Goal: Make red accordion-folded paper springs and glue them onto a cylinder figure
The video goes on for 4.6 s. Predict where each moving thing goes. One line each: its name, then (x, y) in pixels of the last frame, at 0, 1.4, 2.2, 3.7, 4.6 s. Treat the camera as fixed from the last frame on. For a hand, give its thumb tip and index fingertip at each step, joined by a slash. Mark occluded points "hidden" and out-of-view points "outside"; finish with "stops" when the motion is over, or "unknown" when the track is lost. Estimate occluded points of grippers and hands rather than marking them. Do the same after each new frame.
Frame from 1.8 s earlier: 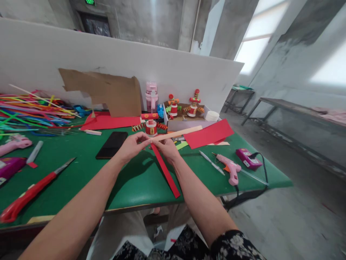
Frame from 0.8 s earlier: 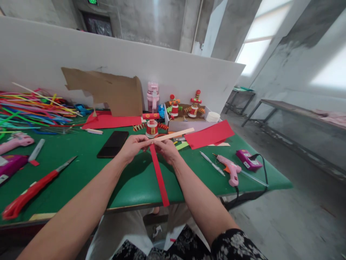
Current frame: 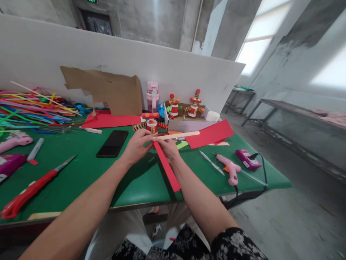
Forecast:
red paper strip: (167, 165) (141, 119) (124, 126) (124, 130) (127, 125)
pale peach paper strip: (177, 135) (175, 131) (166, 114) (161, 112) (129, 166)

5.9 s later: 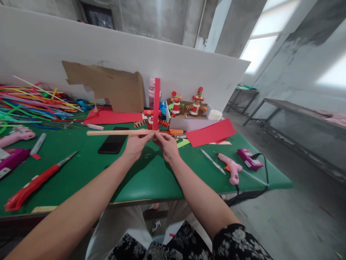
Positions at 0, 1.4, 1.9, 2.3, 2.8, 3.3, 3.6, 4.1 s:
red paper strip: (157, 105) (173, 118) (176, 123) (177, 122) (171, 117) (174, 121) (173, 130) (128, 154)
pale peach paper strip: (121, 132) (128, 119) (127, 121) (134, 117) (130, 117) (136, 117) (139, 116) (140, 113)
left hand: (156, 133)/(154, 133) (157, 137)/(153, 137) (157, 136)/(153, 135) (159, 137)/(156, 136) (156, 136)/(152, 136) (154, 140)/(152, 138) (153, 141)/(152, 139) (154, 139)/(153, 139)

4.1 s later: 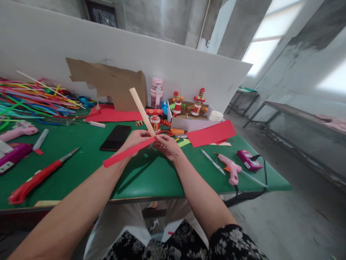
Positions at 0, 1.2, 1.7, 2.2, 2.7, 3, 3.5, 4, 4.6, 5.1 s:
red paper strip: (130, 152) (130, 134) (129, 135) (127, 133) (128, 133) (129, 134) (131, 135) (131, 130) (131, 129) (134, 123)
pale peach paper strip: (143, 112) (161, 104) (158, 106) (159, 107) (160, 110) (161, 106) (166, 111) (168, 113) (165, 110) (169, 108)

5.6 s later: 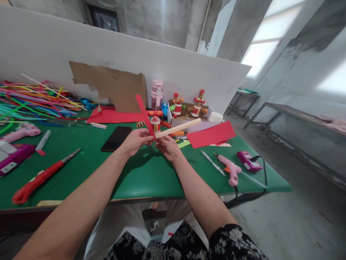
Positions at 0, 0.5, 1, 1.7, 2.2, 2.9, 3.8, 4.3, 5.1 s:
red paper strip: (145, 116) (147, 114) (147, 115) (154, 109) (160, 109) (163, 116) (171, 113) (171, 114) (167, 118)
pale peach paper strip: (178, 129) (146, 149) (131, 153) (130, 143) (131, 134) (129, 133) (142, 126) (142, 127) (130, 124)
left hand: (156, 138)/(154, 136) (158, 138)/(154, 136) (158, 140)/(154, 136) (155, 136)/(155, 133) (160, 134)/(156, 134) (157, 134)/(153, 136) (138, 121)/(134, 121) (132, 116)/(126, 120) (158, 133)/(154, 134)
right hand: (155, 135)/(157, 136) (155, 136)/(157, 138) (154, 137)/(156, 139) (157, 133)/(158, 135) (158, 131)/(159, 134) (155, 135)/(157, 134) (163, 131)/(165, 132) (163, 132)/(164, 132) (153, 136)/(157, 137)

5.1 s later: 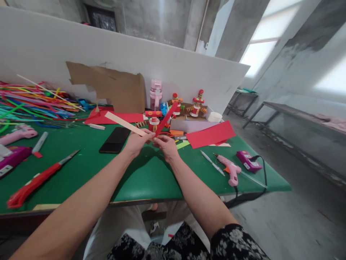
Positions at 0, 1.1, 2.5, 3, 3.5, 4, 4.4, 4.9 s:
red paper strip: (166, 118) (167, 118) (167, 128) (174, 131) (163, 139) (139, 146) (140, 138) (135, 129)
pale peach paper strip: (128, 125) (136, 129) (142, 118) (145, 117) (145, 117) (143, 118) (154, 112) (162, 112)
left hand: (157, 133)/(153, 134) (125, 116)/(124, 119) (156, 135)/(154, 136) (157, 137)/(154, 138) (158, 137)/(154, 138) (156, 136)/(153, 137) (159, 139)/(157, 135) (157, 135)/(154, 135)
right hand: (152, 137)/(156, 138) (156, 136)/(159, 138) (161, 130)/(159, 135) (155, 135)/(158, 137) (154, 135)/(157, 136) (154, 134)/(155, 136) (160, 131)/(160, 134) (157, 132)/(158, 134)

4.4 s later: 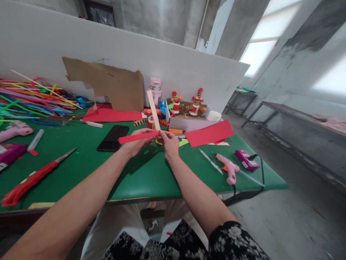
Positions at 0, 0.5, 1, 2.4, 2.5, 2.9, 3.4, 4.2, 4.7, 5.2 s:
red paper strip: (139, 136) (134, 127) (134, 127) (140, 118) (141, 117) (146, 117) (148, 117) (150, 117) (160, 112) (163, 116)
pale peach paper strip: (154, 110) (162, 110) (164, 115) (172, 118) (172, 118) (174, 130) (164, 140) (136, 141) (135, 132) (134, 124)
left hand: (158, 137)/(156, 134) (156, 133)/(153, 133) (156, 132)/(151, 133) (157, 133)/(153, 135) (156, 132)/(153, 133) (154, 137)/(152, 135) (155, 136)/(149, 136) (154, 137)/(151, 137) (156, 135)/(154, 133) (156, 132)/(152, 135)
right hand: (160, 129)/(160, 132) (156, 131)/(157, 132) (154, 133)/(156, 133) (152, 134)/(156, 134) (152, 134)/(156, 133) (153, 134)/(154, 136) (152, 135)/(154, 136) (152, 134)/(154, 137) (156, 131)/(157, 134) (155, 133)/(157, 134)

